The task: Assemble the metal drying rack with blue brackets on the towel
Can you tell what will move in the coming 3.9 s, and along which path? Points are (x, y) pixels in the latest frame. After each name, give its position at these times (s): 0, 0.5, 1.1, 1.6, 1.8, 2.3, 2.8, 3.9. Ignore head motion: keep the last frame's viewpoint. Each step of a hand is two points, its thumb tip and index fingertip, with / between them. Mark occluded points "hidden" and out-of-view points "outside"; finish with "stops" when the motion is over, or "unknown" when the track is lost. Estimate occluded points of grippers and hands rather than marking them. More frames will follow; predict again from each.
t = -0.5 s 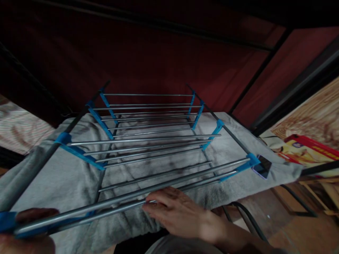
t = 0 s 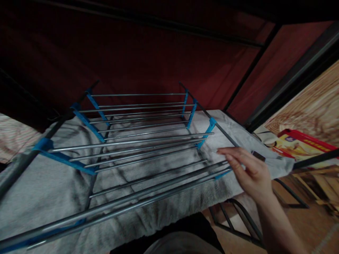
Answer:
metal drying rack with blue brackets: (147, 145) (149, 144) (150, 142) (148, 141) stops
right hand: (228, 161)/(218, 155) (248, 141)/(236, 142) (230, 132)/(226, 131) unknown

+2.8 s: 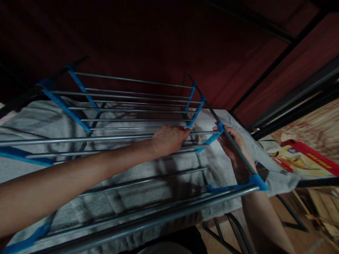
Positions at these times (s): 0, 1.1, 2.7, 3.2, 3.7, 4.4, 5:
left hand: (186, 138)/(187, 137) (185, 138)/(187, 136) (171, 150)/(178, 147) (189, 152)/(191, 148) unknown

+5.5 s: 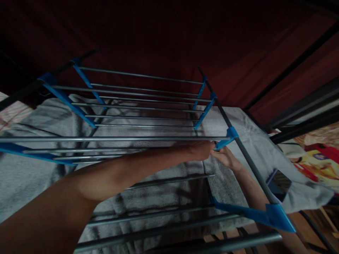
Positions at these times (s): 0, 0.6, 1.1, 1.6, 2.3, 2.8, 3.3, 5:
left hand: (212, 153)/(214, 152) (215, 154)/(216, 156) (215, 152)/(217, 152) (203, 165)/(213, 164) (190, 158)/(190, 157) (193, 157)/(193, 156) (174, 173)/(176, 175) (3, 122)/(12, 134)
right hand: (207, 152)/(210, 151) (209, 153)/(211, 155) (209, 152)/(212, 155) (207, 151)/(206, 151) (205, 158)/(204, 154) stops

